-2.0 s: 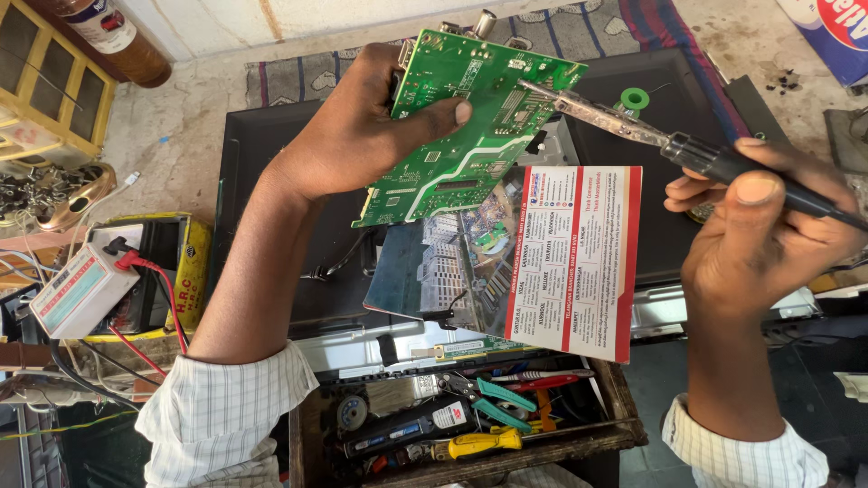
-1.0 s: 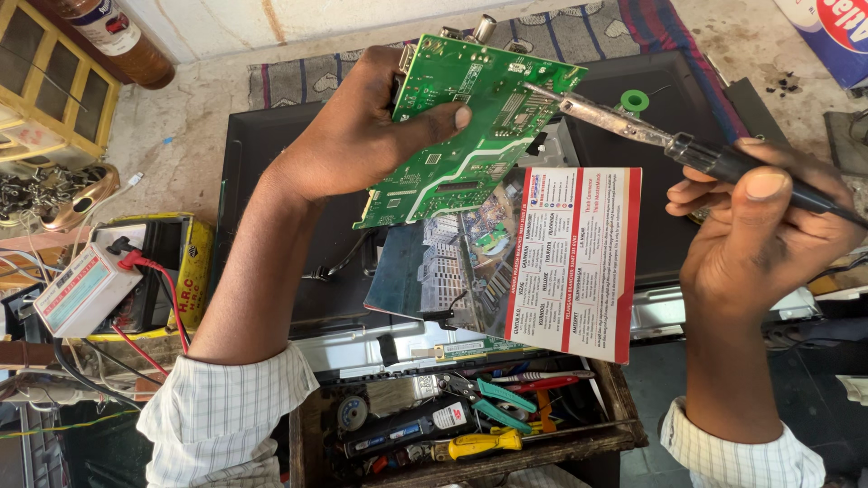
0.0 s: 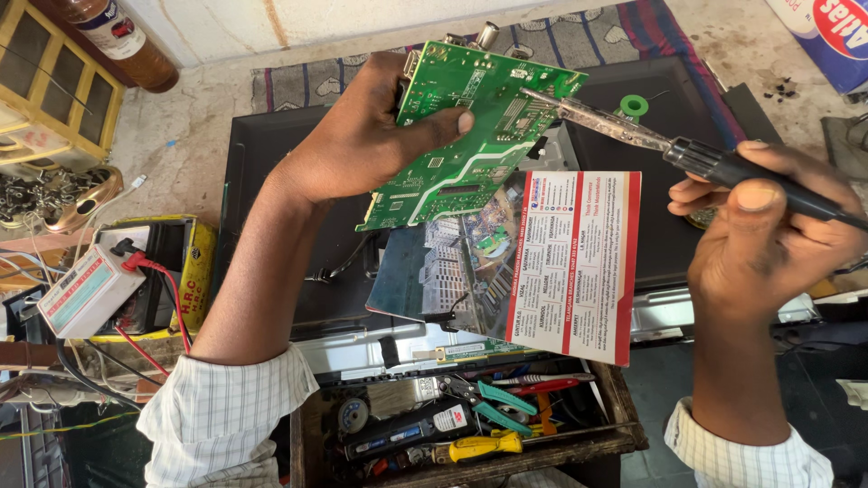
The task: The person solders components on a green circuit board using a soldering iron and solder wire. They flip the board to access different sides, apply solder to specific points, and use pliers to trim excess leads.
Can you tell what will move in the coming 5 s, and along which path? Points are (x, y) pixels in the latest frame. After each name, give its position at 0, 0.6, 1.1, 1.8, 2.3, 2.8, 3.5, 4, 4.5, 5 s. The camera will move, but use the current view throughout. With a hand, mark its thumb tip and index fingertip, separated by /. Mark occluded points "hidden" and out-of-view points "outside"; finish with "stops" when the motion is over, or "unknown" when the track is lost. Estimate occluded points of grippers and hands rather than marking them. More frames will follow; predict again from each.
green circuit board: (467, 136) (466, 136) (466, 136) (467, 140) (465, 141) (463, 139) (459, 135) (462, 140) (512, 168) (504, 311)
soldering iron with black handle: (693, 157) (699, 148) (718, 120) (746, 122) (695, 138) (664, 147) (647, 160) (667, 169) (857, 213) outside
left hand: (468, 122)/(466, 105) (469, 123)/(469, 112) (467, 127)/(465, 119) (467, 131)/(462, 128) (466, 128)/(460, 120) (462, 119)/(458, 101) (458, 116)/(457, 107) (463, 122)/(450, 117) (498, 200)/(506, 186) (477, 351)/(548, 330)
right hand: (751, 186)/(744, 156) (752, 186)/(754, 153) (788, 150)/(789, 130) (798, 152)/(784, 137) (757, 156)/(737, 148) (728, 164)/(692, 154) (708, 175)/(666, 170) (735, 190)/(683, 190) outside/(848, 260) outside

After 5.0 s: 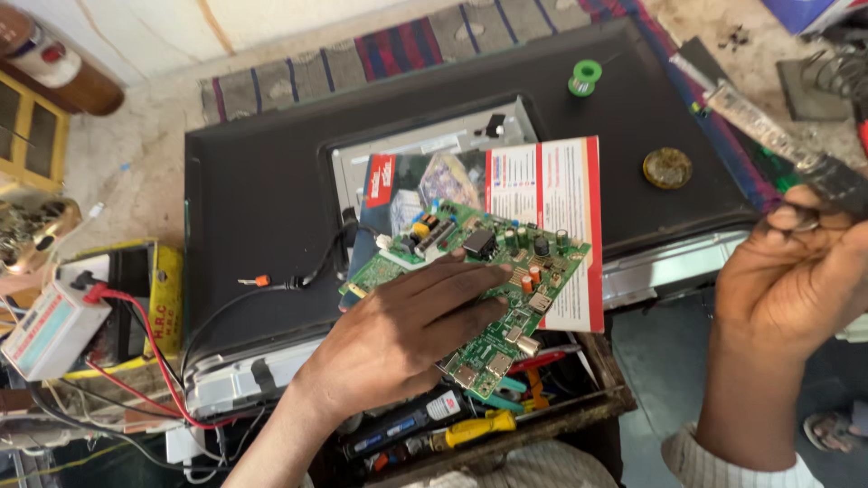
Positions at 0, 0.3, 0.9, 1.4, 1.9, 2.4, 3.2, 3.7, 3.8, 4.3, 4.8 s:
green circuit board: (468, 291) (471, 297) (469, 291) (440, 178) (431, 166) (473, 181) (480, 231) stops
soldering iron with black handle: (830, 179) (824, 182) (824, 184) (726, 178) (703, 172) (696, 42) hidden hidden hidden (633, 77) (629, 143)
green spool of solder wire: (585, 77) (585, 77) (585, 77) (585, 77) (585, 77) (585, 77) (585, 77) (580, 80) (577, 74) (516, 157) (434, 245)
left hand: (441, 334)/(502, 303) (481, 339)/(508, 309) (494, 345)/(522, 314) (410, 208)/(414, 149) (400, 154)/(430, 94) (521, 132)/(510, 88) (544, 141)/(539, 110) (543, 137)/(524, 93) (547, 122)/(517, 74) (533, 152)/(560, 148) (500, 247)/(491, 249)
right hand: (864, 246)/(815, 234) (864, 242)/(811, 230) outside/(824, 219) (781, 242)/(765, 202) (734, 231)/(734, 195) (656, 103)/(693, 43) (592, 85)/(598, 55) (567, 89)/(588, 61) (564, 85)/(596, 44) (578, 178)/(643, 110) (611, 220)/(658, 173)

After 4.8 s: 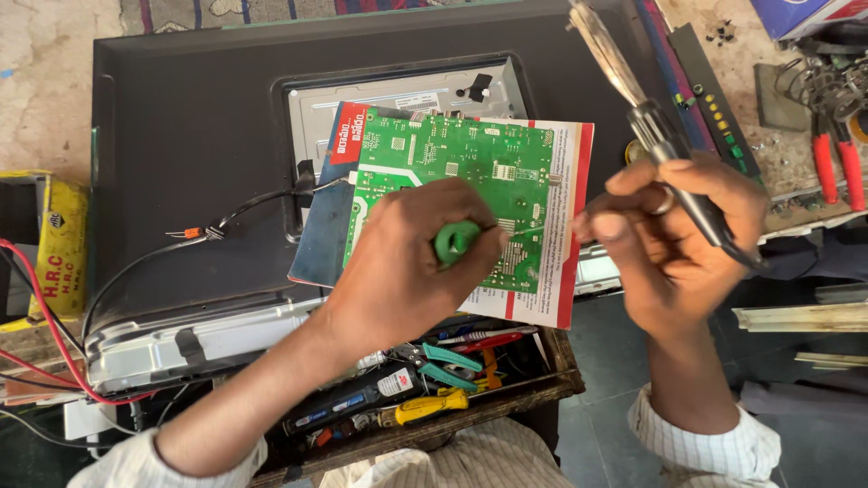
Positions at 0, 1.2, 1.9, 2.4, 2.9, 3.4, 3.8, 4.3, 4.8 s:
soldering iron with black handle: (658, 136) (696, 215) (692, 221) (693, 217) (688, 216) (691, 214) (692, 210) (701, 209) (727, 165)
green spool of solder wire: (457, 244) (440, 307) hidden hidden hidden hidden hidden hidden hidden
left hand: (501, 238)/(489, 238) (478, 275)/(468, 277) (480, 273)/(469, 277) (480, 269)/(469, 279) (478, 268)/(466, 277) stops
right hand: (620, 218)/(681, 174) (765, 219)/(748, 218) (761, 228)/(747, 223) (771, 224)/(744, 235) (767, 222)/(736, 235) (758, 222)/(739, 217) (757, 217)/(740, 211) (776, 216)/(748, 210) (811, 155)/(782, 163)

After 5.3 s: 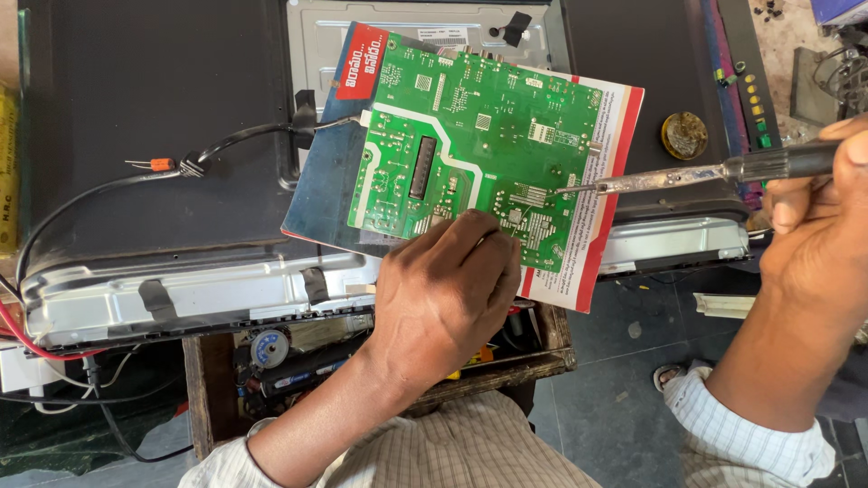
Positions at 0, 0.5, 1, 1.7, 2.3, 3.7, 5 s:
soldering iron with black handle: (759, 165) (766, 158) (766, 149) (766, 152) (764, 155) (760, 160) (853, 263)
right hand: (855, 164)/(823, 176) (864, 153)/(827, 165) (864, 144)/(830, 150) (863, 152)/(831, 154) (861, 156)/(828, 156) (858, 162)/(825, 166) outside

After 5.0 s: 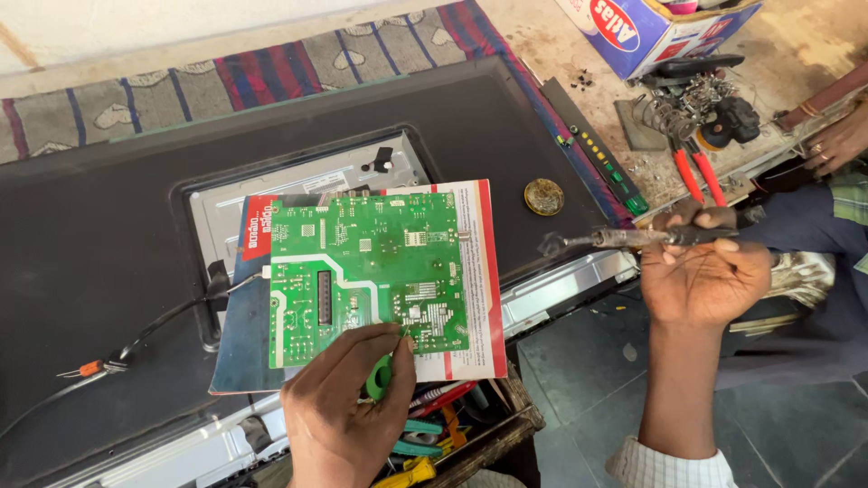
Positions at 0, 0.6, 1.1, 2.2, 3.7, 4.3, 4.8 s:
soldering iron with black handle: (682, 236) (666, 221) (639, 214) (554, 197) (534, 173) (533, 173) (528, 160)
green spool of solder wire: (378, 378) (383, 369) (381, 365) stops
left hand: (402, 345)/(395, 338) (405, 339)/(395, 331) (401, 333)/(393, 326) stops
right hand: (733, 247)/(706, 238) (711, 254)/(702, 233) (673, 250)/(661, 225) (615, 176)/(599, 180) (584, 138)/(576, 146) (588, 135)/(578, 152) (586, 118)/(577, 138)

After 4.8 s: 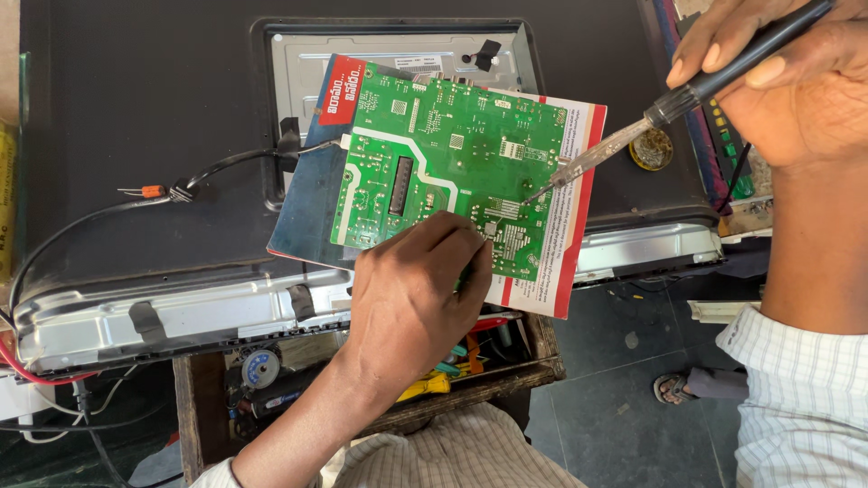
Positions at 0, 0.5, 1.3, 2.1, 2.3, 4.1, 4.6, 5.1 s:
green spool of solder wire: (461, 281) (462, 282) hidden hidden hidden (371, 377) (326, 393) (98, 105)
left hand: (485, 249)/(472, 251) (486, 250)/(474, 252) (490, 247)/(477, 256) (486, 247)/(471, 258) (485, 249)/(472, 257) (378, 399)/(372, 359) (342, 406)/(338, 364) (141, 128)/(82, 81)
right hand: (776, 65)/(751, 90) (798, 69)/(773, 98) (789, 73)/(771, 95) (776, 71)/(763, 89) (784, 70)/(766, 87) unknown

